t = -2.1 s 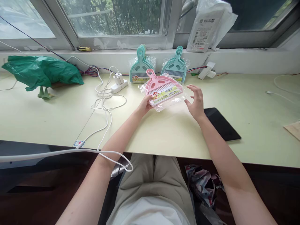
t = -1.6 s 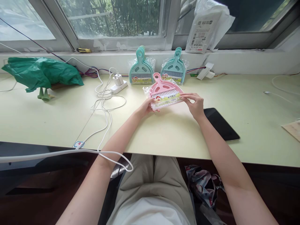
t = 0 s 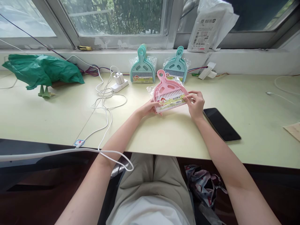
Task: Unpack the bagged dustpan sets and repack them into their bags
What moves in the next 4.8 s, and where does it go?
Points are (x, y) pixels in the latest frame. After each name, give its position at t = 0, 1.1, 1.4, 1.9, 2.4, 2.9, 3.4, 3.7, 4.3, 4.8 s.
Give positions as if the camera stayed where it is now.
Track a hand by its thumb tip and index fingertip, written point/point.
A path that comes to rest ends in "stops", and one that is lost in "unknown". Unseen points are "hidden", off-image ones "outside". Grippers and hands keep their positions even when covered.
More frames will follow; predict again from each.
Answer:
right hand: (184, 97)/(184, 98) (184, 97)/(185, 97) (183, 98)/(185, 97) (183, 98)/(188, 89) (182, 100)/(181, 97) (183, 98)/(184, 96) (182, 98)/(181, 97) (178, 99)/(180, 95) (178, 101)/(182, 98) (177, 102)/(182, 98)

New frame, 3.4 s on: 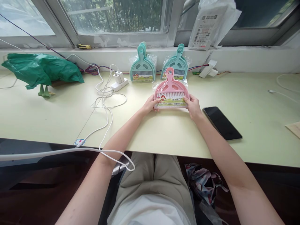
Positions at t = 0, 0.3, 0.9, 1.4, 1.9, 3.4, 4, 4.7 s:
pink dustpan set in clear bag: (171, 92) (171, 91) (171, 91) (171, 91) (171, 89) (168, 90) (151, 82) (141, 70)
left hand: (161, 101)/(162, 97) (162, 99)/(161, 97) (165, 102)/(163, 96) (163, 101)/(162, 96) (165, 102)/(161, 95) (154, 98)/(154, 96) (139, 93)/(138, 89) (137, 94)/(140, 94)
right hand: (183, 96)/(182, 96) (179, 98)/(180, 94) (178, 100)/(183, 97) (177, 100)/(183, 97) (177, 100)/(183, 97) (177, 100)/(180, 98) (163, 91)/(163, 88) (152, 79)/(153, 76)

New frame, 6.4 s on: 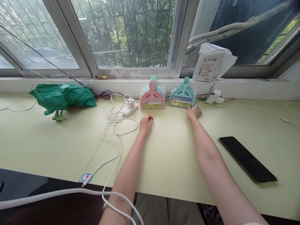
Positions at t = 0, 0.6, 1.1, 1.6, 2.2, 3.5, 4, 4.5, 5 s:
teal dustpan: (183, 96) (182, 105) (173, 123) (178, 127) (180, 122) (183, 128) (178, 132) (186, 125) (186, 125)
teal hand brush with blue bristles: (183, 96) (182, 104) (174, 121) (178, 126) (179, 121) (181, 126) (177, 132) (184, 124) (184, 124)
colorful paper label card: (180, 104) (179, 111) (172, 128) (183, 133) (187, 129) (196, 133) (193, 138) (199, 131) (201, 133)
clear plastic bag: (183, 96) (182, 105) (173, 124) (179, 129) (180, 125) (179, 127) (170, 130) (129, 111) (141, 125)
left hand: (151, 120)/(154, 120) (152, 120)/(156, 121) (155, 118)/(153, 114) (169, 126)/(166, 126) (167, 123)/(165, 120) (156, 121)/(158, 115) (160, 118)/(159, 119) (127, 118)/(112, 115) (173, 123)/(173, 123)
right hand: (189, 107)/(195, 105) (193, 118)/(194, 111) (189, 133)/(186, 132) (197, 128)/(191, 126) (189, 127)/(185, 128) (190, 128)/(191, 124) (186, 131)/(186, 125) (192, 126)/(195, 123) (192, 126)/(193, 123)

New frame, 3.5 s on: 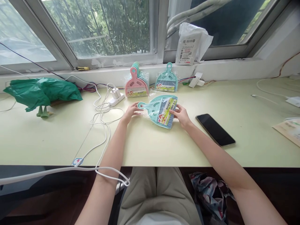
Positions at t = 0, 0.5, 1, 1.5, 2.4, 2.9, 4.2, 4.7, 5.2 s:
teal dustpan: (161, 110) (157, 115) (165, 108) (165, 108) (156, 113) (162, 120) (158, 120) (149, 120) (149, 120)
teal hand brush with blue bristles: (158, 109) (155, 114) (163, 107) (163, 107) (155, 111) (161, 118) hidden (176, 120) (178, 120)
colorful paper label card: (167, 111) (162, 115) (170, 110) (168, 110) (199, 111) (203, 109) stops
clear plastic bag: (157, 109) (149, 114) (110, 100) (122, 112) stops
left hand: (139, 107)/(142, 103) (142, 105)/(142, 105) (111, 108)/(95, 105) (154, 108)/(156, 109) (148, 109)/(149, 111) (158, 113)/(157, 117) (150, 110)/(151, 115) (142, 109)/(145, 110) (129, 102)/(133, 104)
right hand: (168, 110)/(171, 107) (165, 113)/(166, 109) (172, 109)/(174, 106) (172, 109)/(173, 106) (193, 104)/(190, 104) (164, 115)/(165, 115) unknown

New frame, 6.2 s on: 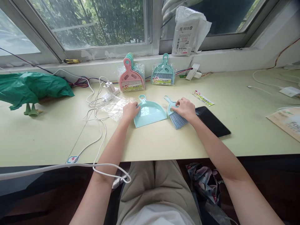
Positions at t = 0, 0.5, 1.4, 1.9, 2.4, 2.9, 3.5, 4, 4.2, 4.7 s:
teal dustpan: (149, 113) (166, 122) (171, 118) (171, 117) (171, 116) (171, 119) (166, 113) (153, 102) (151, 101) (147, 100)
teal hand brush with blue bristles: (176, 113) (167, 116) (170, 116) (169, 115) (170, 115) (170, 117) (165, 111) (153, 101) (150, 100) (147, 100)
colorful paper label card: (203, 98) (203, 98) (203, 98) (203, 98) (203, 98) (203, 98) (203, 98) (203, 98) (203, 98) (173, 100)
left hand: (139, 107)/(137, 109) (155, 114)/(152, 120) (152, 112)/(157, 111) (151, 112)/(157, 111) (150, 113)/(157, 111) (152, 111)/(157, 111) (163, 115)/(162, 107) (148, 106)/(146, 99) (145, 107)/(143, 98) (142, 106)/(140, 96)
right hand: (173, 107)/(176, 107) (164, 110)/(167, 109) (163, 113)/(164, 112) (162, 113)/(163, 112) (162, 113)/(164, 112) (162, 113)/(163, 110) (169, 102)/(169, 102) (182, 104)/(185, 101) (183, 102)/(188, 98) (178, 105)/(177, 101)

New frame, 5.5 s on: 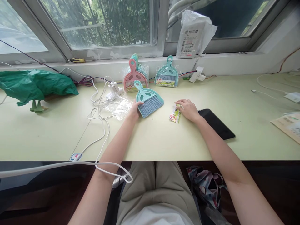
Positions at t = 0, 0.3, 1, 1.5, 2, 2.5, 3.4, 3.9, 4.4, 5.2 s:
teal dustpan: (149, 101) (149, 101) (151, 101) (157, 104) (158, 105) (159, 105) (160, 101) (160, 101) (161, 101) (163, 100)
teal hand brush with blue bristles: (148, 100) (149, 100) (150, 100) (157, 103) (158, 104) (158, 104) (158, 99) (159, 99) (160, 99) (161, 98)
colorful paper label card: (176, 113) (177, 116) (175, 121) (159, 113) (162, 113) (162, 113) (164, 106) (165, 106) (166, 106) (169, 105)
left hand: (144, 103)/(142, 97) (145, 101)/(144, 97) (147, 103)/(144, 96) (154, 106)/(152, 99) (155, 111)/(153, 100) (155, 111)/(153, 102) (156, 106)/(152, 97) (154, 108)/(153, 100) (156, 108)/(153, 100) (160, 108)/(154, 99)
right hand: (177, 107)/(175, 104) (178, 110)/(177, 106) (176, 111)/(176, 110) (170, 108)/(173, 107) (170, 108)/(173, 107) (170, 108)/(172, 107) (166, 106)/(165, 107) (168, 106)/(167, 107) (168, 106)/(168, 106) (168, 106)/(169, 103)

